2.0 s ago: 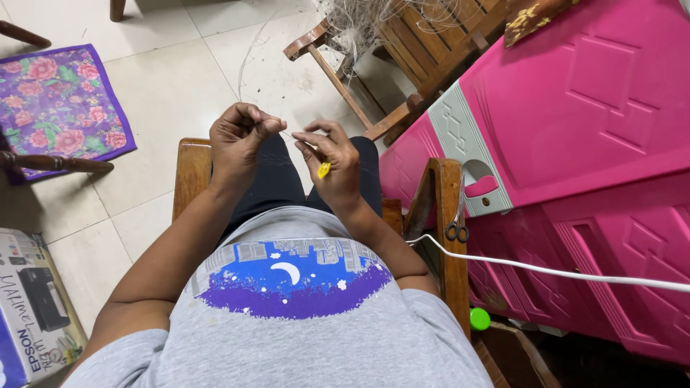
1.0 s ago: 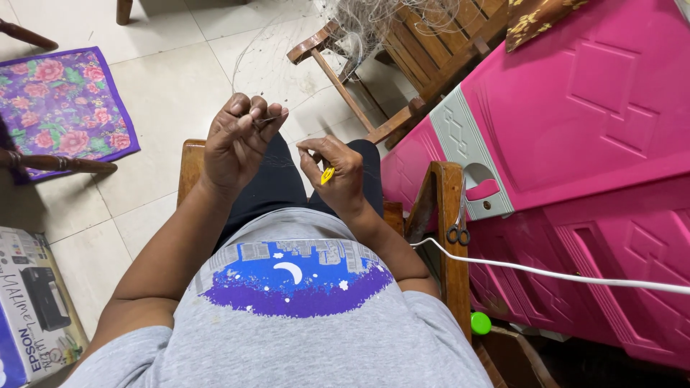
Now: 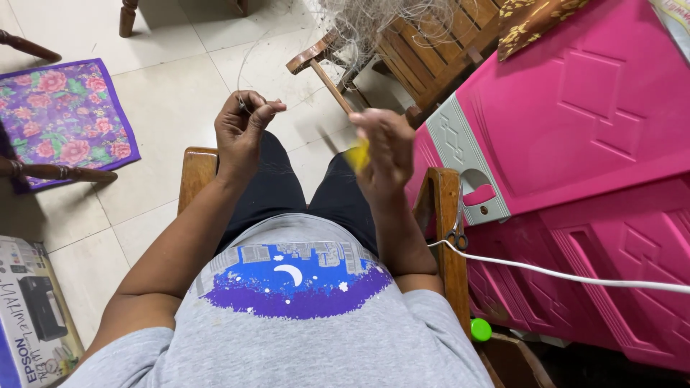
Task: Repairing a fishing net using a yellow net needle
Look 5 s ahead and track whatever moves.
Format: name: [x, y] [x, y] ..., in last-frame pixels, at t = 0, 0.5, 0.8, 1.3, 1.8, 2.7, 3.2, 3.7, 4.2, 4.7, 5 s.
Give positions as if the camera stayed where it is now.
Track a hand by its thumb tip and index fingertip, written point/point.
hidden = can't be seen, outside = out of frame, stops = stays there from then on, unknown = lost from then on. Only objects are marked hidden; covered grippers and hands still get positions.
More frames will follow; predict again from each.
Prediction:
yellow net needle: [359, 154] [319, 100] [307, 107] [277, 143] [334, 160] [315, 189] [329, 194] [332, 151] [309, 139] [296, 149] [293, 151]
clear nylon fishing net with weighted line: [246, 105] [249, 104] [254, 106] [268, 109] [249, 106] [263, 116] [273, 123] [278, 124] [277, 125] [288, 131] [286, 130]
left hand: [269, 105]/[264, 107] [265, 107]/[263, 106] [263, 107]/[263, 105] [283, 118]/[279, 114] [264, 108]/[261, 103] [269, 119]/[277, 133] [280, 136]/[284, 142] [285, 138]/[286, 141] [283, 135]/[285, 139] [294, 144]/[301, 148] [292, 149]/[292, 150]
right hand: [353, 134]/[355, 122] [325, 95]/[310, 97] [308, 102]/[301, 101] [274, 153]/[267, 151] [315, 159]/[322, 137] [302, 177]/[293, 176] [308, 178]/[303, 175] [329, 159]/[318, 123] [301, 143]/[304, 132] [298, 148]/[301, 133] [293, 151]/[298, 135]

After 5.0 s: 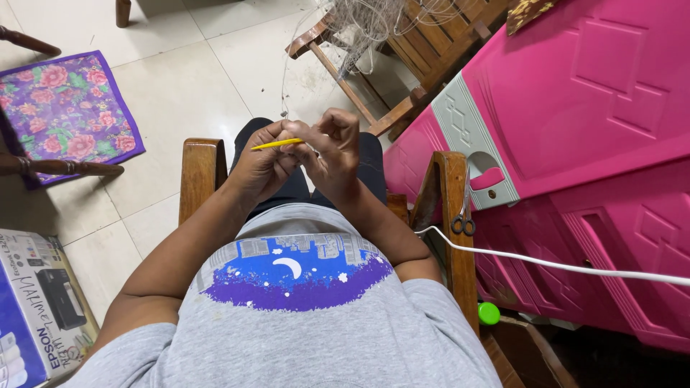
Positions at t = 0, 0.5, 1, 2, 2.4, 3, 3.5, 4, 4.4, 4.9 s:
yellow net needle: [289, 141] [392, 179] [406, 138] [357, 132] [327, 119] [397, 146] [306, 101] [283, 144] [326, 149] [359, 138]
clear nylon fishing net with weighted line: [284, 119] [257, 101] [251, 98] [245, 101] [248, 102] [246, 103] [251, 111] [264, 119] [268, 116] [240, 110]
left hand: [290, 139]/[291, 139] [265, 108]/[268, 112] [252, 103]/[261, 109] [276, 119]/[253, 112] [282, 119]/[259, 113] [284, 119]/[255, 116] [292, 134]/[263, 129] [299, 145]/[275, 139] [308, 146]/[281, 140] [276, 125]/[248, 126]
right hand: [290, 141]/[294, 125] [379, 177]/[388, 173] [414, 135]/[391, 124] [364, 112]/[349, 100] [330, 125]/[357, 96] [424, 153]/[427, 146] [310, 100]/[307, 93] [284, 140]/[282, 129] [332, 160]/[326, 154] [359, 147]/[354, 140]

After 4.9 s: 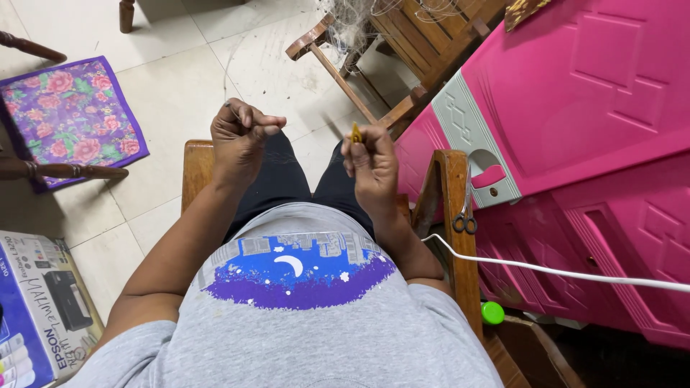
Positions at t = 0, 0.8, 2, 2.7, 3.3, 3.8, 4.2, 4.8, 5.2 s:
yellow net needle: [356, 136] [294, 181] [306, 150] [335, 164] [334, 177] [326, 145] [325, 99] [305, 115] [267, 172]
clear nylon fishing net with weighted line: [238, 111] [260, 116] [265, 118] [235, 109] [238, 107] [247, 103] [246, 97] [260, 100] [256, 95]
left hand: [274, 125]/[246, 126] [289, 134]/[276, 130] [296, 137]/[279, 133] [268, 117]/[248, 118] [272, 127]/[246, 125] [273, 113]/[266, 115] [266, 106]/[262, 107] [274, 111]/[276, 109] [277, 111]/[272, 107]
right hand: [355, 145]/[350, 138] [294, 181]/[279, 167] [292, 153]/[285, 151] [323, 148]/[318, 141] [313, 168]/[308, 169] [328, 142]/[305, 109] [318, 95]/[305, 101] [285, 114]/[281, 118] [241, 215]/[223, 222]

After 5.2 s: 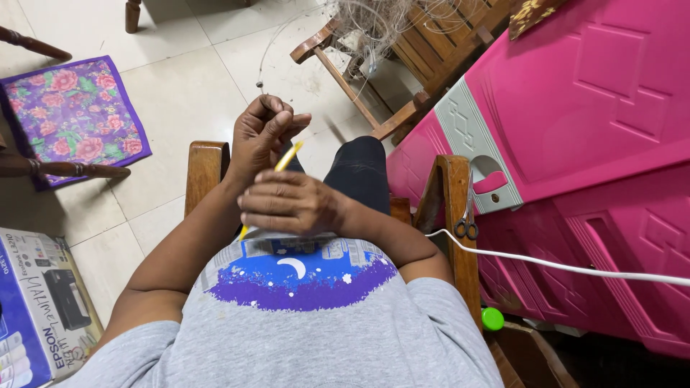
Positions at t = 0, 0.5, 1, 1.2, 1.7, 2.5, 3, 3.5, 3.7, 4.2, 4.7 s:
yellow net needle: [275, 175] [338, 158] [355, 166] [315, 176] [319, 124] [296, 148] [383, 158] [358, 157] [327, 180] [333, 125] [356, 130]
clear nylon fishing net with weighted line: [264, 98] [254, 98] [273, 112] [276, 117] [268, 114] [280, 122] [266, 107] [258, 113] [269, 113] [264, 110] [262, 110]
left hand: [285, 114]/[279, 110] [276, 113]/[269, 111] [297, 136]/[290, 130] [304, 144]/[293, 132] [295, 136]/[284, 129] [302, 141]/[293, 136] [278, 122]/[275, 110] [272, 126]/[279, 136] [300, 136]/[290, 137] [301, 131]/[285, 131] [299, 132]/[283, 131]
right hand: [249, 216]/[231, 223] [320, 151]/[321, 137] [328, 163]/[322, 158] [301, 183]/[292, 164] [326, 124]/[321, 119] [304, 146]/[297, 141] [381, 160]/[378, 151] [337, 144]/[334, 141] [307, 176]/[303, 174] [331, 134]/[334, 118] [342, 131]/[338, 125]

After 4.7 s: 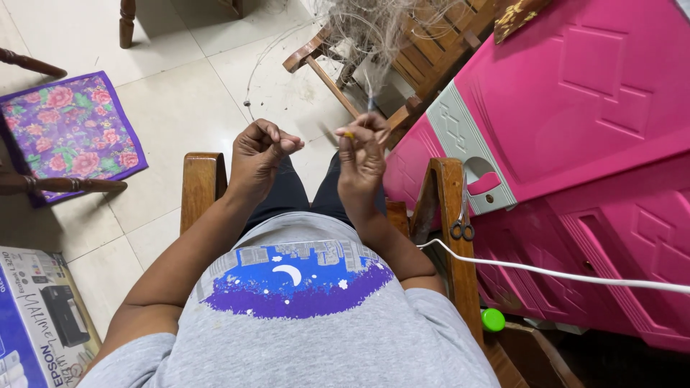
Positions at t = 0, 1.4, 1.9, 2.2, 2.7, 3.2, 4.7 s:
yellow net needle: [348, 136] [318, 129] [304, 135] [318, 154] [339, 148] [317, 142] [338, 177]
left hand: [293, 140]/[277, 139] [286, 144]/[273, 144] [297, 150]/[283, 148] [289, 146]/[277, 146] [279, 140]/[267, 141] [291, 150]/[280, 144] [291, 138]/[274, 137]
right hand: [334, 137]/[329, 132] [320, 132]/[313, 117] [308, 132]/[310, 124] [322, 153]/[317, 151] [347, 153]/[342, 147] [323, 148]/[319, 139] [329, 210]/[326, 209]

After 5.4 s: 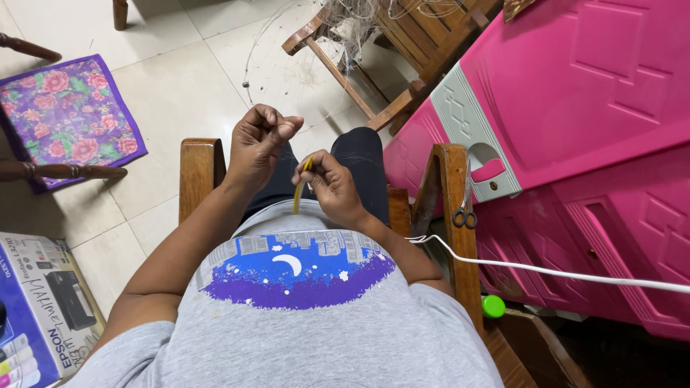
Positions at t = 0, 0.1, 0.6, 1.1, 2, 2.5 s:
yellow net needle: [302, 183] [320, 170] [358, 150] [346, 159] [310, 141] [300, 151]
clear nylon fishing net with weighted line: [254, 106] [248, 104] [239, 100] [226, 96] [228, 92] [230, 89]
left hand: [289, 127]/[273, 122] [284, 125]/[267, 121] [269, 117]/[252, 117] [267, 118]/[240, 120] [260, 103]/[259, 105] [257, 100]/[257, 104]
right hand: [299, 171]/[297, 170] [319, 156]/[315, 156] [366, 132]/[359, 129] [327, 161]/[330, 136] [318, 148]/[305, 132] [301, 155]/[293, 120]

